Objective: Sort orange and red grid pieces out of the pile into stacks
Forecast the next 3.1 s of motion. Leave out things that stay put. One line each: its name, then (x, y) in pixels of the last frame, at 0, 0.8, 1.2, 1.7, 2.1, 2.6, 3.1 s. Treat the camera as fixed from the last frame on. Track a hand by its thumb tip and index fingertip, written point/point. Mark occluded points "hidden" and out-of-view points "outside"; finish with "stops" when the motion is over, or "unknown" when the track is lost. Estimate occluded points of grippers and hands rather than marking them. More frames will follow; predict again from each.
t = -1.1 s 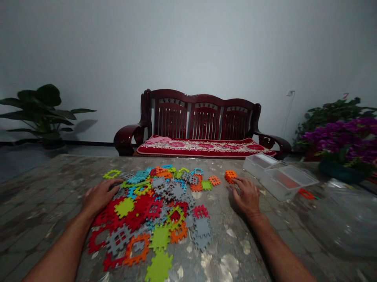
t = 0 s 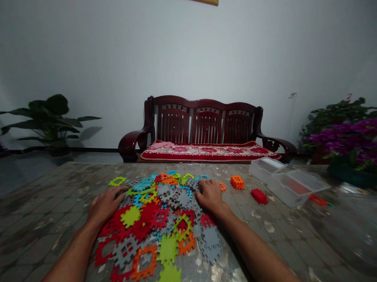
orange grid piece: hidden (201, 188) (202, 183) (201, 194) (201, 196) (203, 190) (236, 203)
lime green toy tile: hidden hidden (209, 190) hidden hidden hidden (208, 202)
right hand: (198, 192)/(198, 185) (200, 192)/(203, 196) (208, 179)/(206, 184) (203, 199)/(205, 199) (205, 201)/(205, 203) (207, 193)/(200, 191) (243, 203)/(234, 191)

